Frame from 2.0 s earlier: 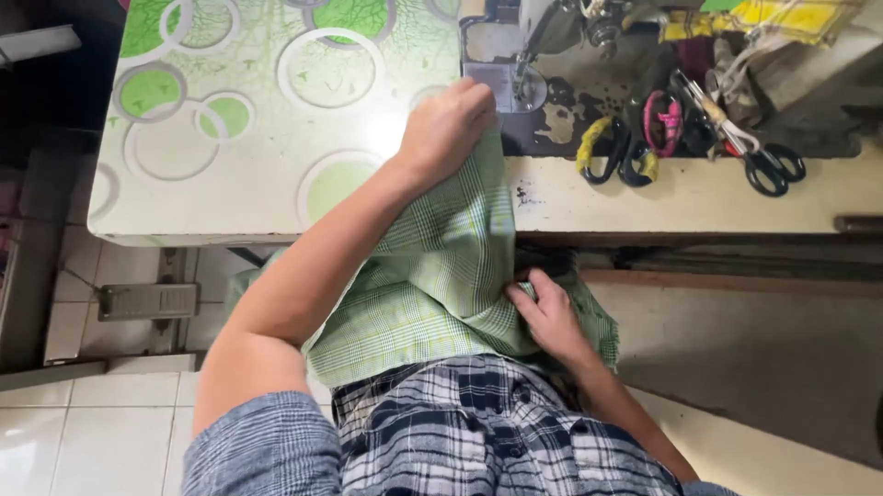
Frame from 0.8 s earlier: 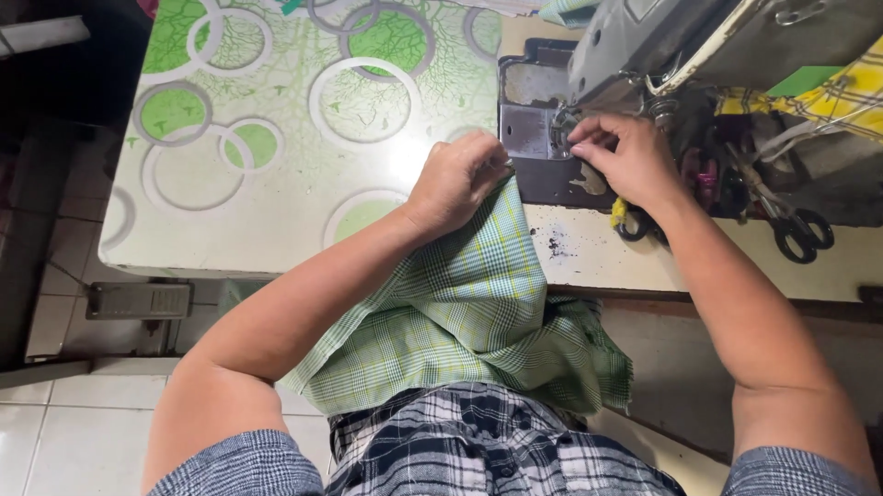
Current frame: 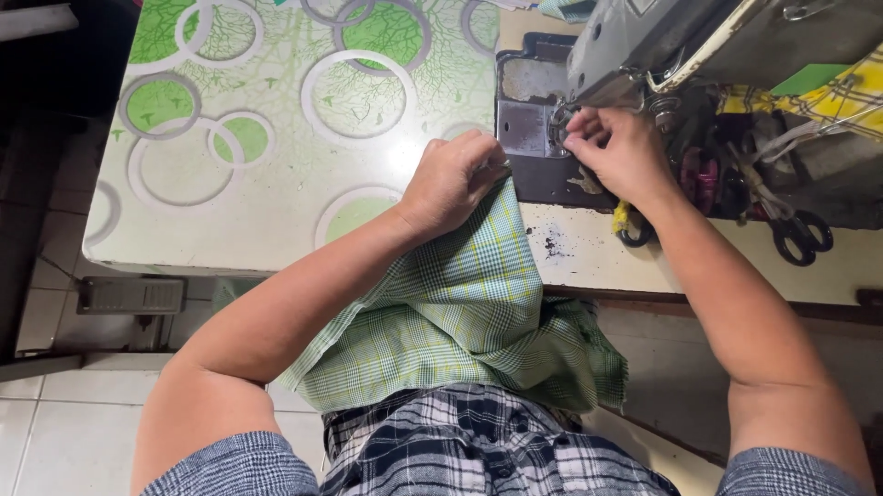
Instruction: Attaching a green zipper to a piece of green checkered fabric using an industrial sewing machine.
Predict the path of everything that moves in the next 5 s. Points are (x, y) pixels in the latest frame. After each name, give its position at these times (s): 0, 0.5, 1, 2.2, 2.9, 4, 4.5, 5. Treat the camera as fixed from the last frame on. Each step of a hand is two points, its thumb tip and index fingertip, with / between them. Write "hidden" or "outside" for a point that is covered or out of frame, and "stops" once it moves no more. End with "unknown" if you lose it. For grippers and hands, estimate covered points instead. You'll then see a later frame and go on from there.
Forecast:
green checkered fabric: (453, 310) (453, 312) (441, 308) (415, 295) (447, 311) (443, 299) (453, 300) (462, 309)
green zipper: outside outside outside (234, 10) (773, 329) (540, 247) (553, 229) (561, 251)
left hand: (503, 169)/(498, 166) (498, 170)/(498, 168) (503, 172)/(492, 171) (497, 163)/(499, 178) (524, 169)/(535, 164) (519, 169)/(519, 137) (523, 164)/(519, 150) (541, 189)/(545, 181)
right hand: (573, 144)/(571, 128) (585, 147)/(561, 140) (595, 175)/(552, 143) (292, 37)/(309, 22) (741, 290)/(736, 251) (528, 192)/(514, 164) (528, 209)/(521, 177) (523, 302)/(506, 296)

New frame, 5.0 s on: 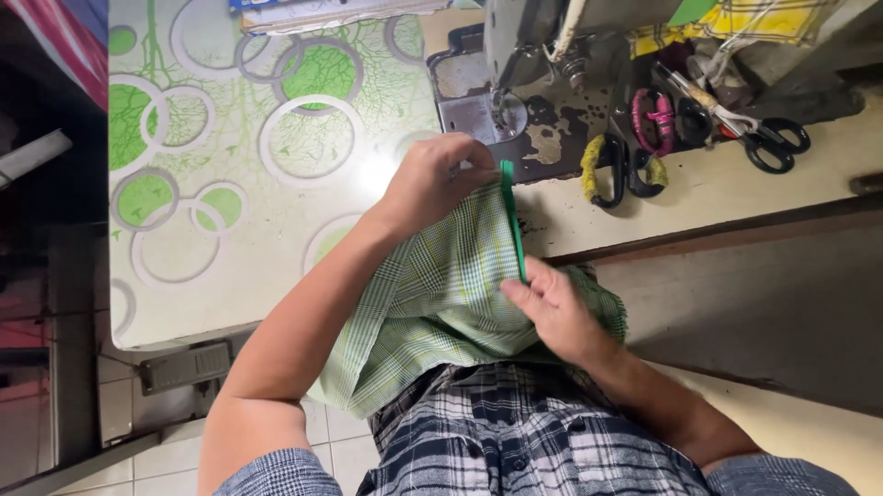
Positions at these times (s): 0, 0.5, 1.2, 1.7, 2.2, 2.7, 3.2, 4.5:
green checkered fabric: (448, 303) (469, 293) (468, 292) (477, 302) (475, 295) (471, 294) (467, 291) (464, 284)
green zipper: (515, 227) (539, 197) (537, 196) (542, 198) (536, 186) (531, 180) (530, 180) (524, 169)
left hand: (491, 173)/(491, 164) (510, 154)/(503, 149) (508, 156)/(506, 144) (516, 181)/(506, 178) (528, 188)/(505, 143) (518, 176)/(498, 135) (518, 177)/(497, 137) (511, 169)/(495, 123)
right hand: (503, 282)/(488, 280) (598, 267)/(588, 252) (526, 145)/(520, 143) (518, 150)/(528, 145) (511, 139)/(519, 136) (512, 121)/(517, 124) (516, 123)/(521, 130) (504, 109)/(516, 122)

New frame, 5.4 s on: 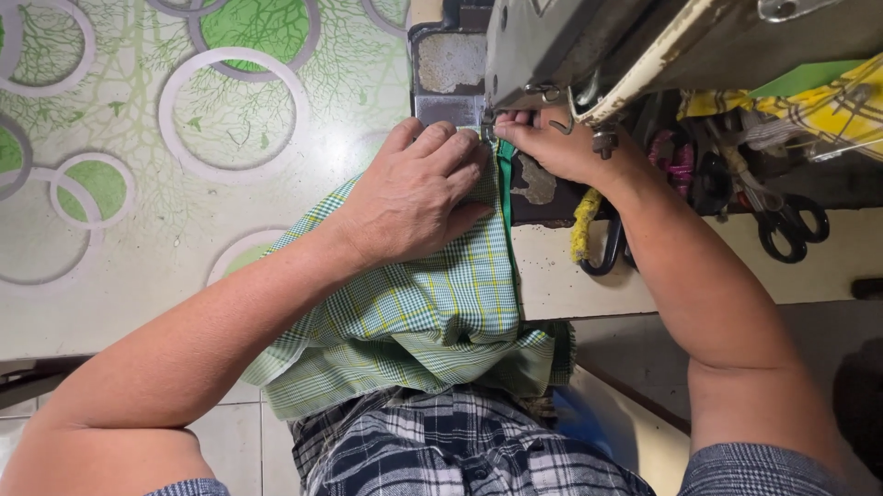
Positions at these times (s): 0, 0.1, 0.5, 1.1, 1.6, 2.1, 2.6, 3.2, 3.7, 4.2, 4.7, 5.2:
green checkered fabric: (414, 306) (411, 303) (410, 300) (410, 301) (390, 303) (384, 292) (381, 307) (324, 341) (241, 270) (257, 333) (278, 390) (280, 362)
green zipper: (508, 214) (508, 213) (507, 207) (509, 215) (501, 237) (501, 237) (501, 237) (501, 237) (501, 237) (510, 265) (522, 311) (515, 262)
left hand: (491, 211)/(471, 170) (489, 205)/(482, 160) (487, 201)/(481, 163) (448, 251)/(445, 191) (183, 434)/(113, 384) (259, 350)/(229, 321) (287, 382)/(266, 331) outside unknown
right hand: (498, 123)/(508, 139) (505, 134)/(511, 135) (508, 121)/(516, 118) (544, 108)/(572, 77) (549, 373)/(574, 321) (485, 335)/(490, 325) (511, 342)/(517, 325) (504, 346)/(496, 331) (469, 362)/(467, 348) (483, 393)/(477, 360) (475, 453)/(476, 369) (470, 460)/(469, 372)

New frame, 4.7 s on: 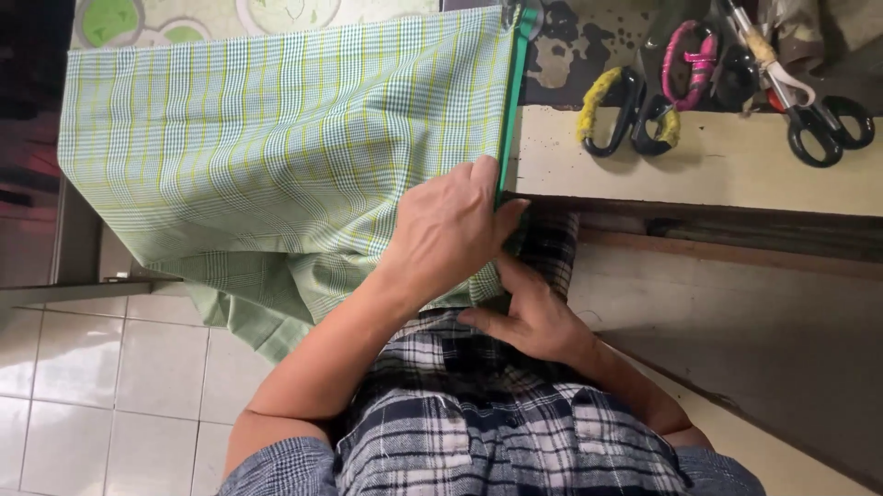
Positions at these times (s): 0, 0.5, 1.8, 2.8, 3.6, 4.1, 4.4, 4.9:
green checkered fabric: (297, 186) (302, 170) (294, 162) (287, 166) (285, 139) (286, 134) (287, 127) (281, 122)
green zipper: (509, 131) (514, 104) (515, 107) (508, 104) (502, 86) (501, 77) (503, 73) (506, 69)
left hand: (518, 204)/(483, 193) (499, 158)/(491, 149) (491, 166)/(492, 154) (514, 182)/(498, 177) (503, 187)/(497, 152) (501, 178)/(500, 138) (503, 165)/(502, 125) (502, 159)/(502, 111)
right hand: (466, 310)/(475, 232) (462, 324)/(471, 244) (501, 198)/(503, 168) (544, 58)/(498, 56) (533, 123)/(500, 86) (533, 114)/(500, 73) (532, 107)/(503, 59) (536, 110)/(507, 57)

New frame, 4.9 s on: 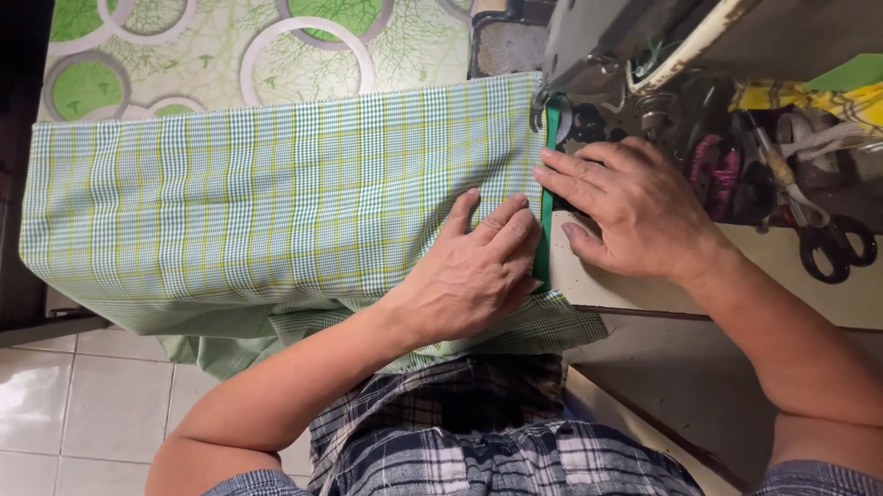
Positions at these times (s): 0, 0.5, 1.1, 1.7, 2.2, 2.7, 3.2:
green checkered fabric: (297, 234) (305, 232) (322, 221) (325, 214) (324, 204) (318, 199) (313, 216)
green zipper: (548, 201) (550, 200) (553, 195) (551, 189) (552, 182) (552, 157) (553, 158)
left hand: (536, 281)/(535, 230) (536, 282)/(538, 230) (539, 283)/(542, 229) (537, 273)/(542, 218) (539, 256)/(542, 209) (540, 232)/(540, 186) (558, 232)/(529, 205)

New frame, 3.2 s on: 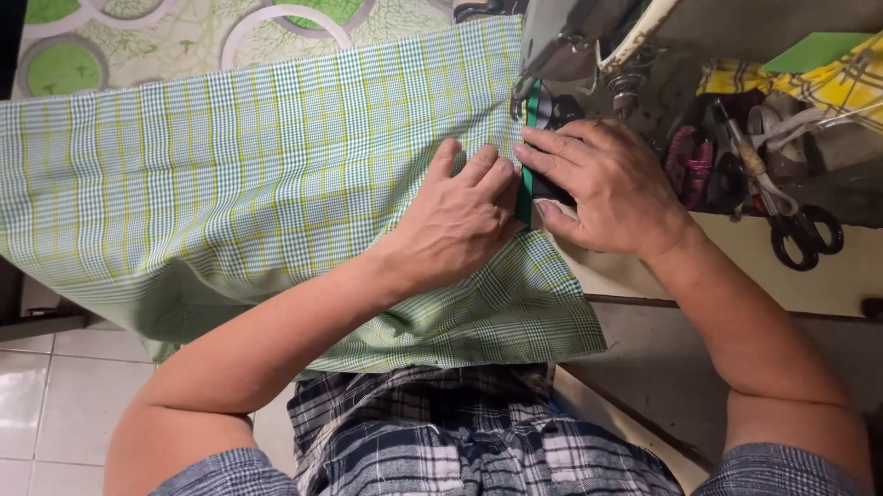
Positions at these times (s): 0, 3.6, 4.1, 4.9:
green checkered fabric: (290, 200) (307, 192) (295, 204) (270, 237)
green zipper: (528, 145) (533, 142) (528, 155) (513, 223)
left hand: (533, 216)/(506, 190) (534, 192)/(513, 161) (523, 228)/(509, 189) (501, 327)/(493, 272)

